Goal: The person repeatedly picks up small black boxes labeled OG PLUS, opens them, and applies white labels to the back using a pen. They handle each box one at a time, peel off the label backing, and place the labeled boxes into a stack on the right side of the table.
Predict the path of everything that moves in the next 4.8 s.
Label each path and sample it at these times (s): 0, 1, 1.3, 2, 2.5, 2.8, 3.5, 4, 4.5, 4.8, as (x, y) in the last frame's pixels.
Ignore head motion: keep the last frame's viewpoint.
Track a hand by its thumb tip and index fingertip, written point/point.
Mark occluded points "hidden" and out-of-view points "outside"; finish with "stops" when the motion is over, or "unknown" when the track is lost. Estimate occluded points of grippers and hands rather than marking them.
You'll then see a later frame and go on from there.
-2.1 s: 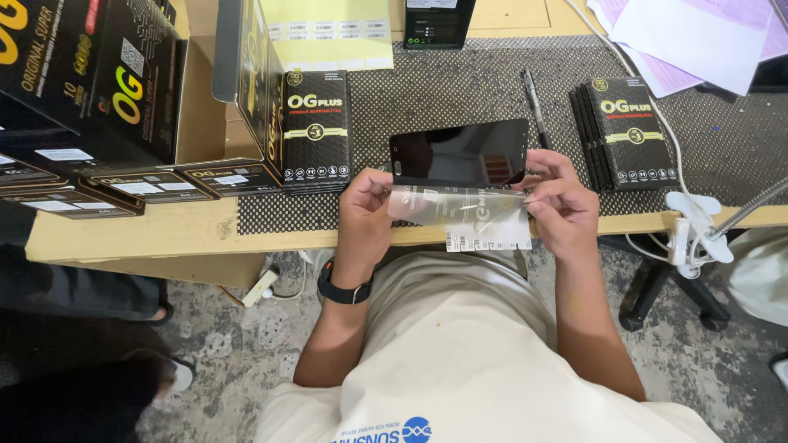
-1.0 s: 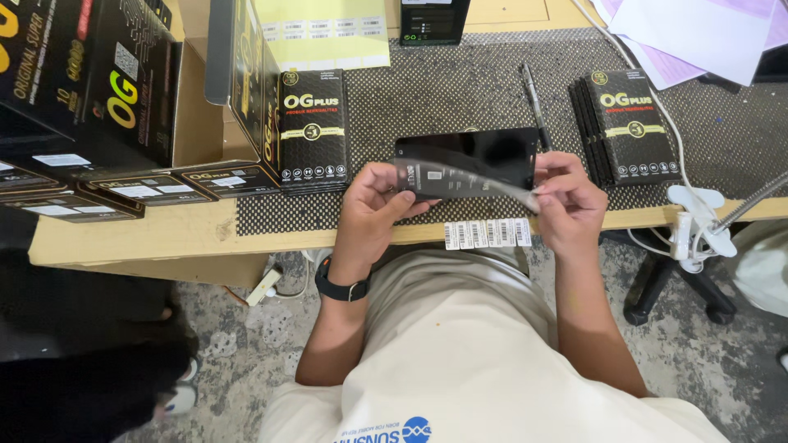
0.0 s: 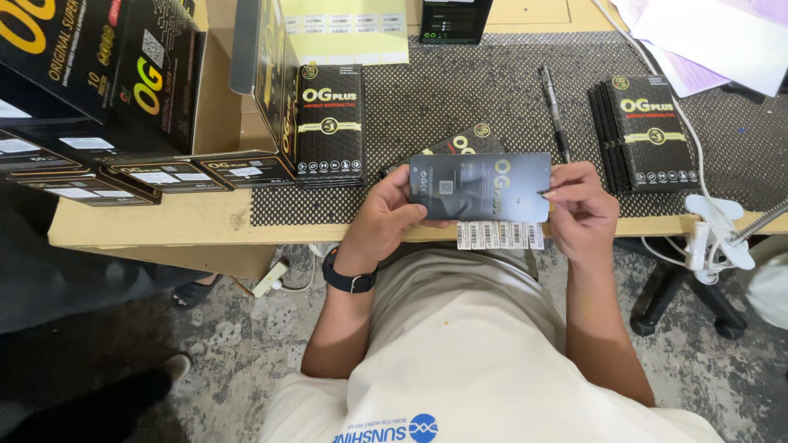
phone screen with gold back and printed film: (479, 187) (476, 196) (479, 196) (507, 170) (492, 193) (490, 200) (486, 200) (485, 208) (487, 207) (476, 177)
left hand: (430, 209)/(438, 171) (423, 191)/(434, 168) (428, 183)/(440, 171) (459, 169)/(459, 151) (437, 181)/(449, 180) (429, 185)/(442, 187) (428, 190)/(439, 189) (431, 194)/(439, 189) (432, 192)/(424, 215) (421, 184)/(437, 178)
right hand: (544, 199)/(550, 198) (548, 213)/(549, 208) (547, 199)/(548, 196) (566, 178)/(570, 178) (564, 178)/(568, 182) (565, 175)/(566, 178) (570, 180)/(569, 185) (580, 206)/(579, 208) (571, 244)/(567, 245) (606, 201)/(607, 208)

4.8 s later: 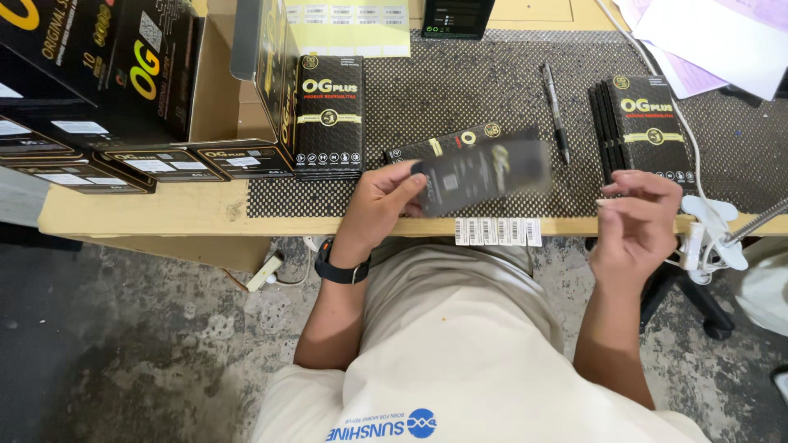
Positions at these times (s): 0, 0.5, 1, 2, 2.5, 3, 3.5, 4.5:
phone screen with gold back and printed film: (478, 172) (454, 130) (450, 129) (415, 123) (425, 134) (446, 135) (393, 145) (426, 172)
left hand: (423, 178)/(439, 172) (413, 173)/(417, 154) (407, 176)/(406, 156) (422, 195)/(396, 167) (429, 207)/(403, 178) (436, 202)/(411, 171) (390, 179)/(386, 143) (419, 208)/(435, 170)
right hand: (608, 198)/(608, 205) (421, 235)/(409, 172) (537, 137)/(545, 93) (425, 176)/(422, 169) (447, 173)/(434, 176) (452, 180)/(442, 173) (402, 228)/(405, 177) (453, 159)/(458, 142)

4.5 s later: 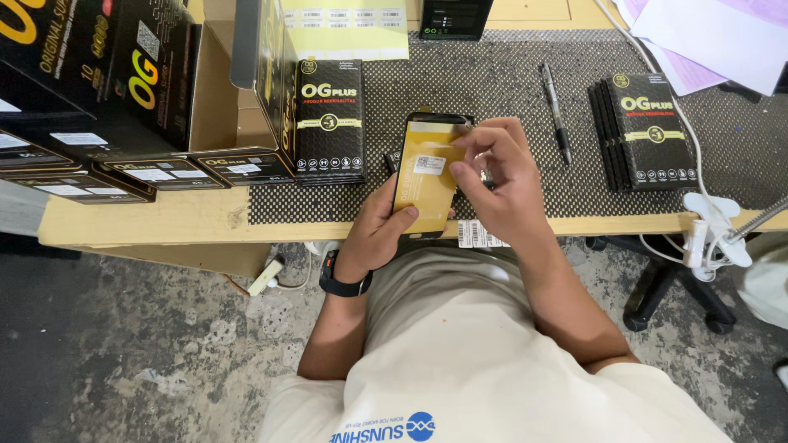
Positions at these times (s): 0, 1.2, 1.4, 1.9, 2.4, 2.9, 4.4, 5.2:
phone screen with gold back and printed film: (428, 175) (406, 160) (406, 158) (418, 163) (420, 166) (416, 164) (415, 171) (417, 172)
small white barcode label: (537, 232) (537, 232) (537, 232) (516, 224) (425, 184) (419, 177) stops
left hand: (422, 211)/(437, 172) (410, 198)/(398, 147) (411, 203)/(404, 156) (422, 217)/(416, 166) (413, 210)/(413, 156) (408, 205)/(407, 157) (409, 206)/(406, 157) (397, 200)/(396, 157)
right hand: (456, 161)/(460, 144) (515, 220)/(520, 208) (562, 222)/(570, 260) (518, 232)/(527, 236) (419, 183)/(443, 178) (422, 177)/(465, 174) (452, 200)/(445, 133) (441, 239)/(421, 182)

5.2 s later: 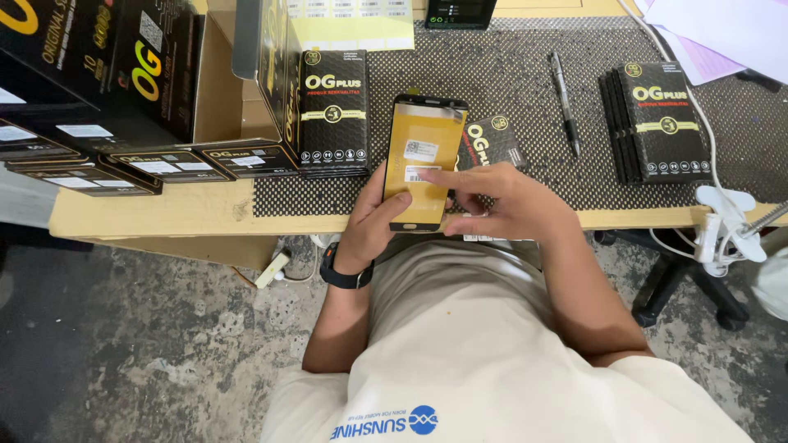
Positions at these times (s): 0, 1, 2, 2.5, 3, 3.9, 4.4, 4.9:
phone screen with gold back and printed film: (422, 164) (424, 170) (422, 166) (441, 154) (476, 150) (489, 146) (451, 159) (471, 169)
small white barcode label: (422, 175) (424, 181) (423, 175) hidden hidden hidden (451, 171) (470, 182)
left hand: (402, 192)/(400, 149) (406, 202)/(425, 163) (407, 200)/(423, 158) (445, 208)/(438, 147) (442, 207)/(412, 145) (491, 200)/(471, 134) (420, 206)/(446, 161) (438, 207)/(463, 167)
right hand: (445, 231)/(426, 173) (466, 126)/(468, 124) (460, 134)/(460, 119) (474, 182)/(453, 117) (529, 138)/(515, 135) (517, 147)/(511, 137) (558, 173)/(546, 134) (569, 166)/(571, 144)

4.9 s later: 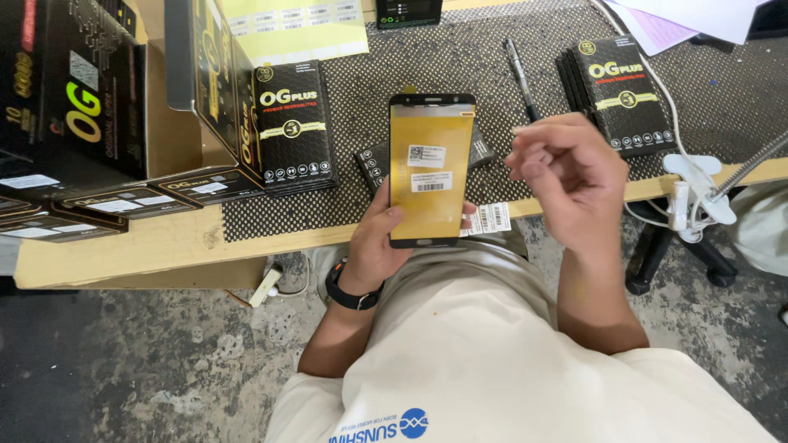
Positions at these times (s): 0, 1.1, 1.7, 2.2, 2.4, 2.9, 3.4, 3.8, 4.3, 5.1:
phone screen with gold back and printed film: (430, 170) (452, 185) (423, 145) (434, 156) (428, 162) (444, 174) (448, 176) (450, 177) (447, 177) (431, 169)
clear pen with black grip: (523, 85) (523, 85) (520, 86) (573, 189) (577, 225) (562, 216) (558, 221) (565, 220) (566, 225) (529, 99)
small white barcode label: (431, 182) (454, 199) (425, 159) (437, 168) (432, 169) (444, 188) (447, 190) (449, 193) (448, 192) (435, 177)
left hand: (402, 211)/(422, 168) (439, 217)/(411, 161) (419, 184)/(435, 171) (419, 201)/(432, 186) (420, 191)/(425, 172) (431, 215)/(434, 223) (434, 219)/(440, 229) (434, 222)/(442, 233) (432, 221)/(437, 230) (426, 205)/(415, 151)
right hand: (523, 156)/(521, 133) (458, 206)/(475, 200) (533, 121)/(541, 97) (536, 173)/(542, 167) (519, 223)/(520, 218) (467, 201)/(480, 201) (469, 198)/(480, 204) (472, 201)/(482, 207) (468, 202)/(484, 208) (520, 132)/(534, 119)

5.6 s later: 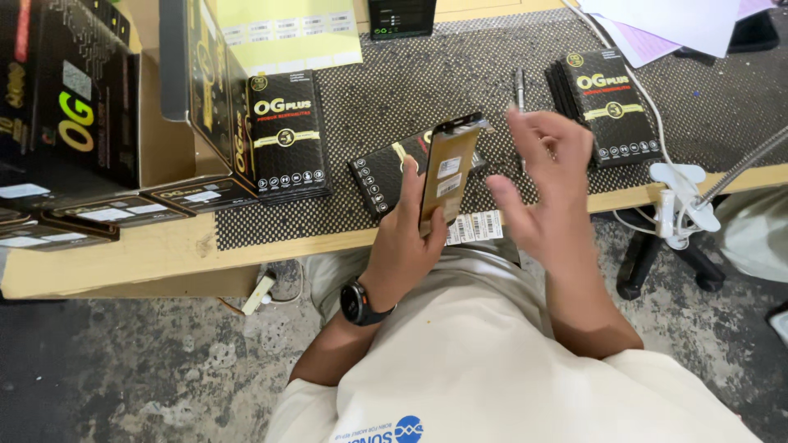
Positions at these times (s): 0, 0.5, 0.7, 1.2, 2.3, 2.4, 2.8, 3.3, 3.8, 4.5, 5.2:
phone screen with gold back and printed film: (448, 172) (537, 148) (563, 151) (602, 151) (546, 158) (543, 163) hidden hidden hidden hidden hidden
black OG PLUS box: (406, 169) (406, 169) (406, 169) (423, 177) (466, 169) (469, 171) (491, 171) (638, 84) (608, 95) stops
black OG PLUS box: (286, 133) (286, 133) (286, 133) (286, 133) (286, 133) (286, 133) (286, 133) (286, 133) (287, 140) (461, 199) (479, 206)
left hand: (436, 213)/(409, 161) (521, 191)/(546, 163) (533, 228)/(561, 166) (466, 203)/(445, 129) (497, 201)/(488, 123) (505, 201)/(491, 127) (518, 208)/(483, 128) (407, 199)/(370, 140) (320, 202)/(293, 182) (408, 204)/(415, 183) (452, 229)/(448, 168)
right hand: (491, 179)/(505, 110) (562, 163)/(562, 147) (596, 153)/(604, 147) (651, 158)/(654, 142) (556, 184)/(556, 156) (540, 195)/(530, 161) (551, 211)/(574, 158) (641, 130)/(658, 72) (573, 121)/(626, 72) (541, 185)/(554, 160) (519, 210)/(513, 210)

